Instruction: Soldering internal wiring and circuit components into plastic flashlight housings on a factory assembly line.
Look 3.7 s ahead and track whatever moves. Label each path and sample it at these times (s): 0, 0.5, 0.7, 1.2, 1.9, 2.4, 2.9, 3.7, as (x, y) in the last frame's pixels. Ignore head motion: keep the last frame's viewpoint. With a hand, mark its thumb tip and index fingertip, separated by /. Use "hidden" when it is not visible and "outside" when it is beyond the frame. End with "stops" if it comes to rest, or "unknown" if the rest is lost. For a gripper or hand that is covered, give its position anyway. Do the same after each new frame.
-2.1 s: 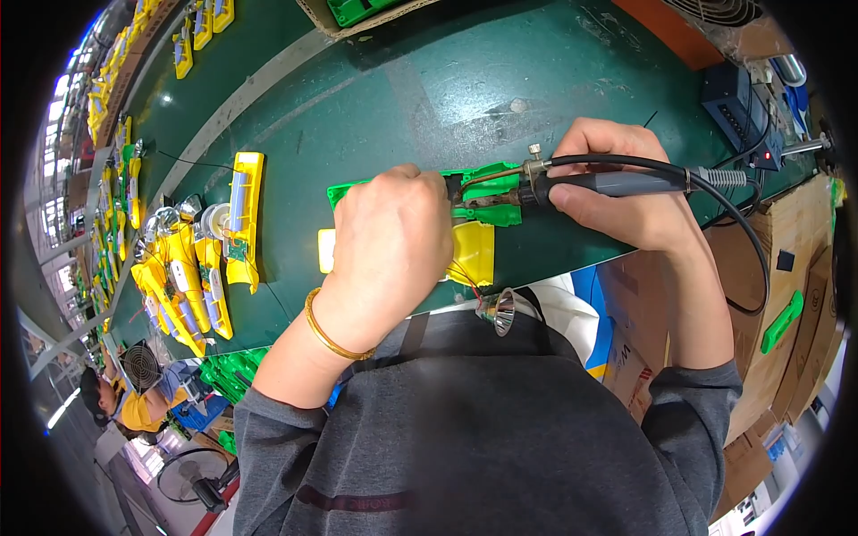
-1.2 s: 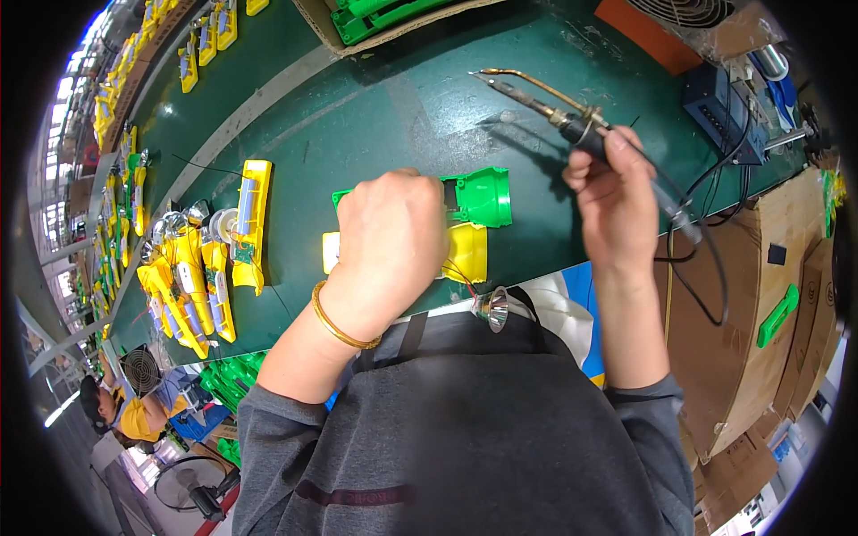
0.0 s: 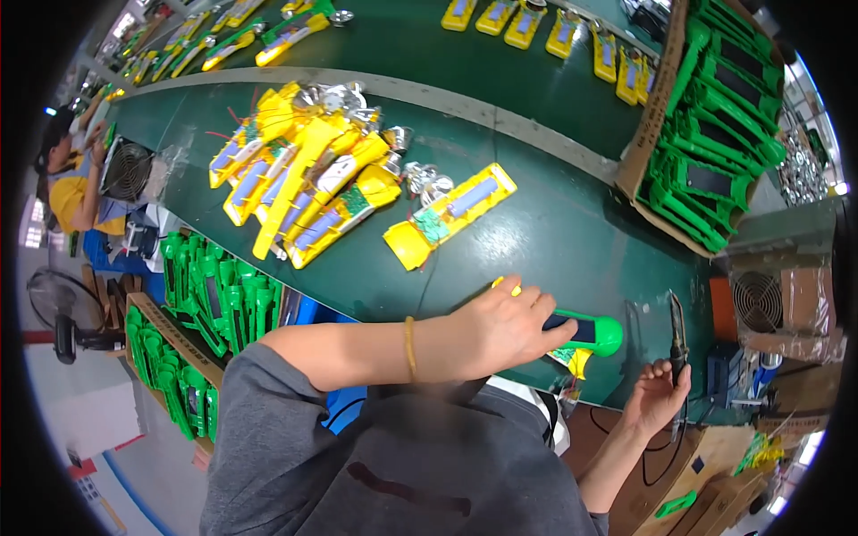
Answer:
soldering iron: (678, 356) (673, 363) (674, 366) (678, 364) (679, 344) (687, 345) (676, 338) (702, 344)
green flashlight housing half: (566, 328) (393, 8) (396, 10) (375, 30) stops
yellow flashlight housing with circuit board: (558, 351) (396, 22) (407, 24) (376, 48) stops
yellow flashlight housing with circuit board: (450, 216) (450, 216) (450, 216) (458, 226) (548, 264) stops
yellow flashlight housing with circuit board: (294, 185) hidden hidden hidden (308, 201) (322, 233) (183, 192) (210, 192)
left hand: (527, 340)/(564, 323) (385, 29)/(379, 16) (402, 51)/(396, 23) (468, 230)/(478, 227) (318, 249)/(292, 224) (276, 295)/(284, 259) (178, 223)/(184, 214) (221, 234)/(222, 235)
right hand: (691, 368)/(675, 367) (682, 379)/(675, 372) (686, 381)/(676, 374) (689, 376)/(677, 366) (689, 358)/(674, 356) (692, 359)/(678, 359) (686, 350)/(668, 355) (704, 353)/(688, 361)

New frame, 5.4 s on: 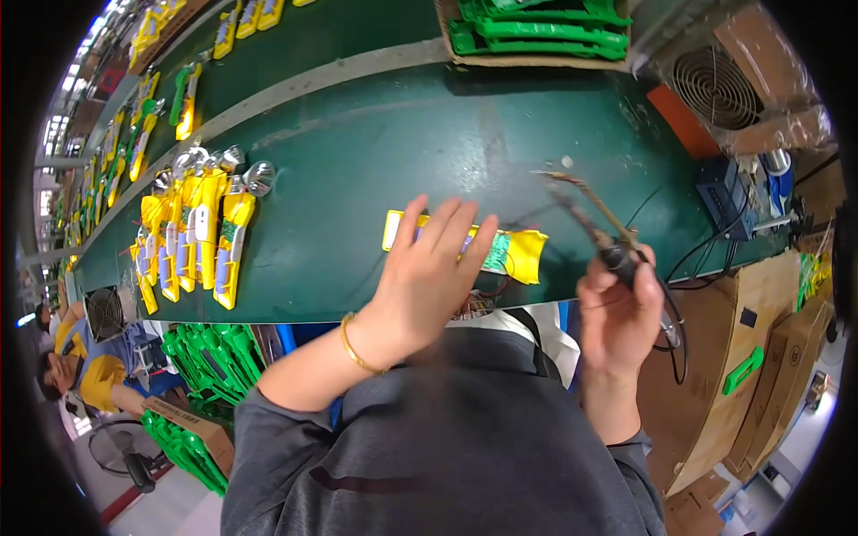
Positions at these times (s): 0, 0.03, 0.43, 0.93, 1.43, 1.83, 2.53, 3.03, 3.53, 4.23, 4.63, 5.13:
soldering iron: (618, 260) (605, 266) (551, 224) (541, 210) (608, 263) (606, 280) (591, 286) (590, 283) (590, 291) (657, 257) (666, 249) (673, 251)
yellow flashlight housing with circuit board: (472, 247) (472, 247) (469, 244) (471, 240) (475, 239) (478, 243) (487, 242) (490, 241) (490, 246) (481, 262) stops
green flashlight housing half: hidden hidden hidden hidden hidden hidden hidden hidden hidden outside outside (491, 181)
left hand: (464, 270)/(484, 232) (475, 277)/(492, 239) (448, 269)/(463, 242) (471, 276)/(475, 267) (470, 264)/(481, 254) (472, 260)/(475, 254) (476, 249)/(468, 253) (478, 247)/(470, 251) (477, 253)/(468, 257) (484, 268)/(487, 269) (555, 11)/outside (452, 195)/(455, 190)
right hand: (648, 269)/(629, 250) (637, 276)/(616, 256) (578, 227)/(562, 221) (564, 216)/(551, 211) (631, 275)/(619, 262) (628, 288)/(620, 274) (591, 291)/(597, 277) (589, 290)/(594, 276) (582, 299)/(592, 283) (674, 262)/(663, 256) (680, 260)/(674, 248) (690, 264)/(680, 246)

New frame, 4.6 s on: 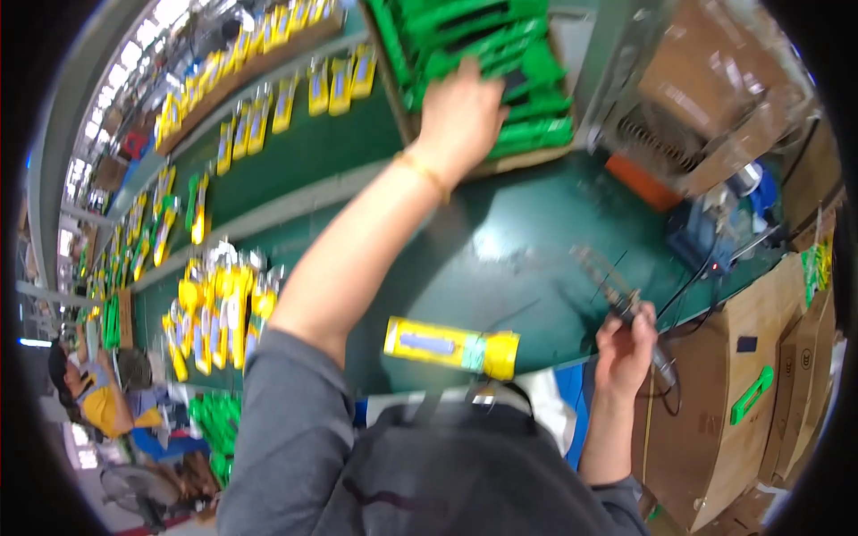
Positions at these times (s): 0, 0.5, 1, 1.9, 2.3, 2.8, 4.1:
soldering iron: (626, 310) (631, 311) (657, 309) (594, 299) (524, 277) (521, 314) (516, 322)
green flashlight housing half: (507, 86) (460, 281) (449, 289) (449, 289) (461, 304) (466, 312) (462, 316)
left hand: (499, 114)/(490, 100) (428, 298)/(429, 294) (423, 432)/(447, 418) (483, 340)/(492, 328) (420, 321)/(426, 304) (414, 319)/(415, 315) (413, 317)/(407, 318)
right hand: (640, 317)/(635, 306) (648, 319)/(637, 304) (673, 315)/(654, 300) (611, 303)/(602, 290) (542, 279)/(533, 278) (531, 314)/(532, 307) (506, 326)/(512, 317)

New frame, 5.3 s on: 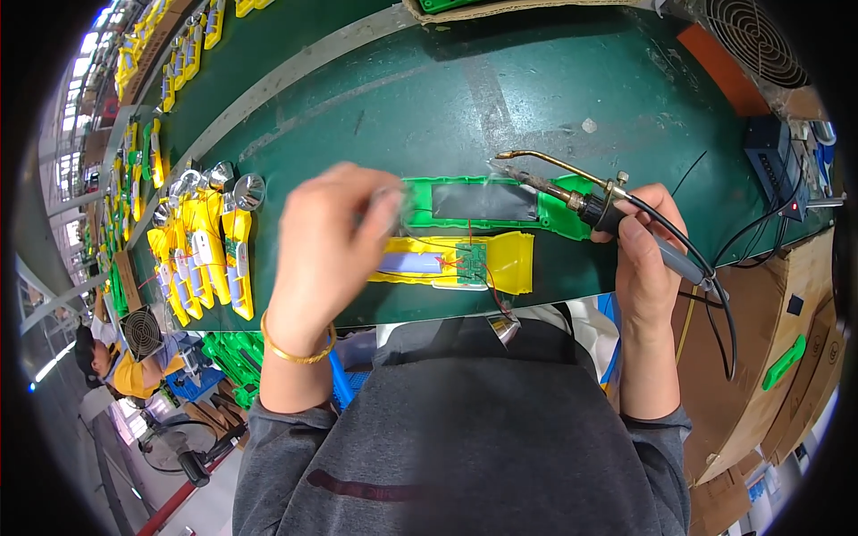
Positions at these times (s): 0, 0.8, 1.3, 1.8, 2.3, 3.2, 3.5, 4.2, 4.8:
soldering iron: (606, 217) (595, 199) (668, 221) (661, 221) (650, 211) (642, 206) (666, 208) (696, 236) (690, 229)
green flashlight housing half: (493, 204) (501, 202) (519, 202) (527, 201) (529, 198) (535, 204) (536, 203) (544, 207) (514, 199)
left hand: (392, 200)/(390, 197) (512, 239)/(511, 228) (508, 218)/(507, 217) (506, 210)/(501, 216) (511, 208)/(502, 213) (515, 210)/(502, 214) (516, 210)/(504, 215) (505, 219)/(507, 212) (473, 186)/(475, 160)
right hand: (622, 220)/(617, 206) (617, 204)/(608, 191) (694, 228)/(678, 213) (670, 219)/(666, 206) (650, 214)/(653, 202) (637, 208)/(644, 197) (660, 213)/(665, 200) (720, 247)/(701, 231) (713, 237)/(697, 223)

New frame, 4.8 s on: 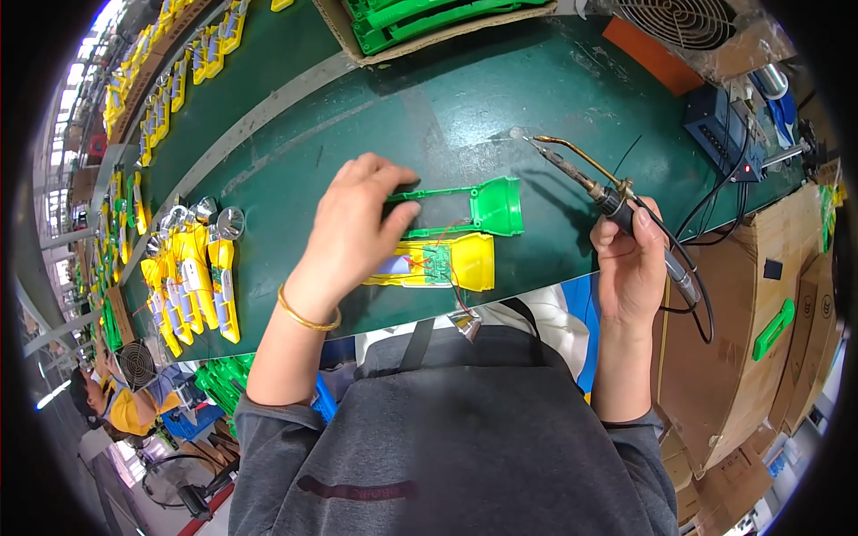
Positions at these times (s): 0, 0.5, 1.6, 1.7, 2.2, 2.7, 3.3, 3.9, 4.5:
soldering iron: (619, 210) (631, 200) (635, 182) (635, 194) (652, 196) (636, 182) (623, 237) (490, 214) (566, 314)
yellow flashlight housing with circuit board: (418, 263) (442, 306) (197, 129) stops
green flashlight housing half: (440, 210) (435, 276) (191, 111) stops
yellow flashlight housing with circuit board: hidden outside outside outside outside (277, 190) (260, 230) stops
yellow flashlight housing with circuit board: hidden outside outside outside outside (276, 198) (411, 261) (431, 259) (445, 258)
left hand: (409, 205)/(408, 183) (414, 323)/(416, 274) (283, 5)/(257, 1) outside outside (311, 242)/(270, 213) (418, 289)/(402, 235) (447, 285)/(447, 271) (438, 272)/(436, 266)
right hand: (643, 213)/(627, 204) (645, 199)/(636, 190) (649, 180)/(641, 175) (648, 192)/(639, 190) (665, 193)/(656, 184) (662, 196)/(644, 177) (658, 259)/(635, 230) (521, 216)/(503, 209) (584, 335)/(592, 309)

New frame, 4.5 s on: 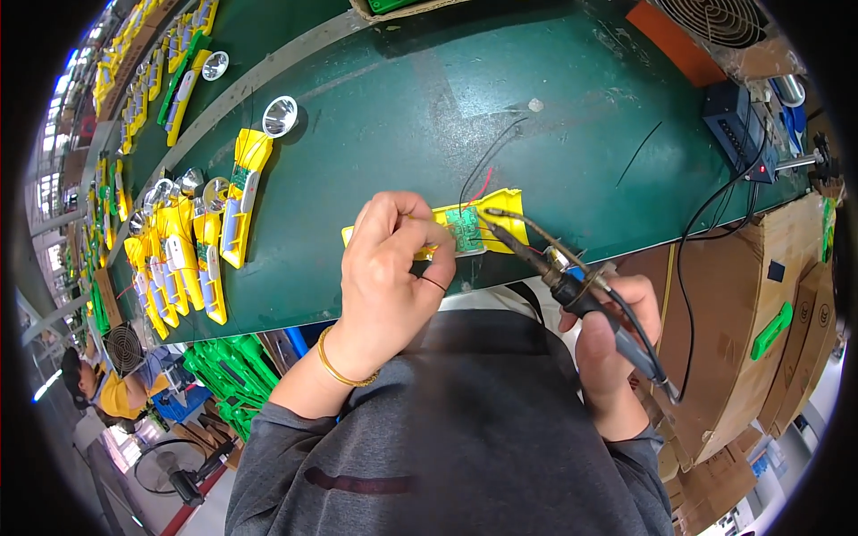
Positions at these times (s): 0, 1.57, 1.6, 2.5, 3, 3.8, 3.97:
soldering iron: (576, 296) (592, 274) (591, 267) (550, 189) (638, 261) (646, 219) (621, 239)
yellow flashlight housing with circuit board: (446, 229) (456, 230) (458, 229) (384, 243) (471, 235) (445, 244) (436, 234)
left hand: (437, 245)/(435, 238) (443, 240)/(437, 236) (442, 239)/(437, 235) (469, 299)/(471, 286) (453, 261)/(467, 246) (495, 246)/(490, 242) (466, 246)/(461, 243)
right hand: (597, 321)/(604, 293) (607, 287)/(605, 267) (610, 280)/(605, 261) (585, 201)/(549, 181) (671, 298)/(646, 249) (668, 231)/(654, 202) (638, 245)/(631, 228)

